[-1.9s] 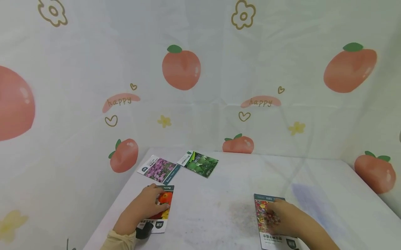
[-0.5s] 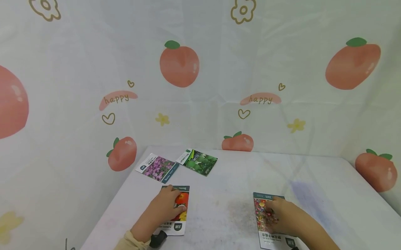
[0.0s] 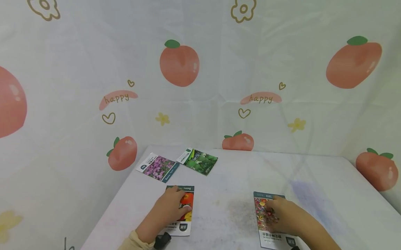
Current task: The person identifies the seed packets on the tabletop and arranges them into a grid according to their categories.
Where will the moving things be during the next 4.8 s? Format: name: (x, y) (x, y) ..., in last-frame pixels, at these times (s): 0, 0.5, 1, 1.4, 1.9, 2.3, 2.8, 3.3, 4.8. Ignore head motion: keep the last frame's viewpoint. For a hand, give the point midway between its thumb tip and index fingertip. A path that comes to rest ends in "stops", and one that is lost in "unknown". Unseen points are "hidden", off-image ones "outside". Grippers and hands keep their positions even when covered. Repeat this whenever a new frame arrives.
red and orange poppy seed packet: (177, 210) (182, 210) (186, 212) (188, 212) (192, 213) (193, 213) (196, 214) (198, 214) (207, 216)
left hand: (186, 205) (190, 205) (194, 206) (197, 207) (201, 207) (202, 207) (205, 208) (208, 208) (217, 211)

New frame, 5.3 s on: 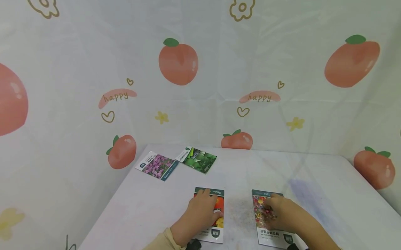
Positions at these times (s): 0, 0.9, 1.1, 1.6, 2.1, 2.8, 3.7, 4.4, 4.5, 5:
red and orange poppy seed packet: (209, 214) (215, 216) (216, 217) (221, 218) (225, 219) (230, 219) (236, 218) stops
left hand: (219, 209) (225, 212) (226, 212) (231, 214) (235, 215) (241, 215) stops

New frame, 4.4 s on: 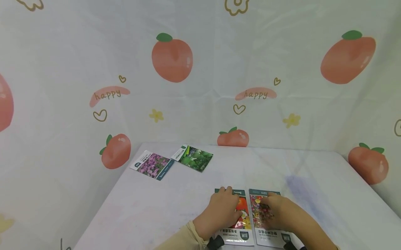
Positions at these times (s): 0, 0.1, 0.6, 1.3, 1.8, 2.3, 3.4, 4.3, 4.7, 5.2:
left hand: (238, 211) (237, 211) (239, 212) (241, 213) (237, 206) (224, 188) (212, 174) (201, 164) (198, 162) (198, 161)

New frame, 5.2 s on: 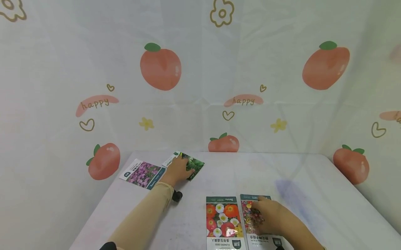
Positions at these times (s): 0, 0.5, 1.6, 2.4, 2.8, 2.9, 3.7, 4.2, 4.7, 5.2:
green leafy plant seed packet: (184, 165) (184, 165) (184, 166) (186, 166) (187, 166) (189, 167) (198, 168) (201, 168) (204, 168) (206, 168)
left hand: (189, 167) (190, 166) (191, 168) (192, 168) (194, 169) (196, 169) (206, 170) (208, 171) (212, 171) (213, 172)

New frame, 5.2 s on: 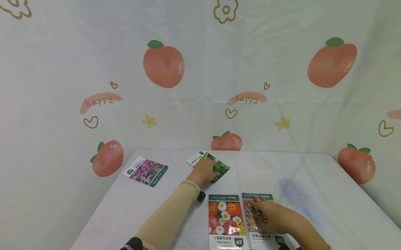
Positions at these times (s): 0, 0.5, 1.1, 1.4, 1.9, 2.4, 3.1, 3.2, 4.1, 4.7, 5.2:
green leafy plant seed packet: (209, 166) (210, 166) (213, 166) (213, 166) (215, 167) (215, 167) (218, 167) (219, 167) (222, 168) stops
left hand: (215, 170) (218, 171) (219, 171) (220, 171) (221, 172) (222, 172) (224, 173) (224, 172) (228, 173) stops

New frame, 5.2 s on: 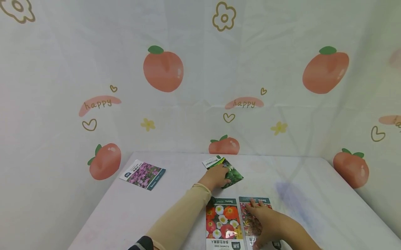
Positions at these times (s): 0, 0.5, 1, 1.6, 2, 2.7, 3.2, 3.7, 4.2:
green leafy plant seed packet: (222, 172) (223, 171) (226, 172) (227, 171) (228, 172) (229, 172) (229, 172) (231, 172) (233, 172)

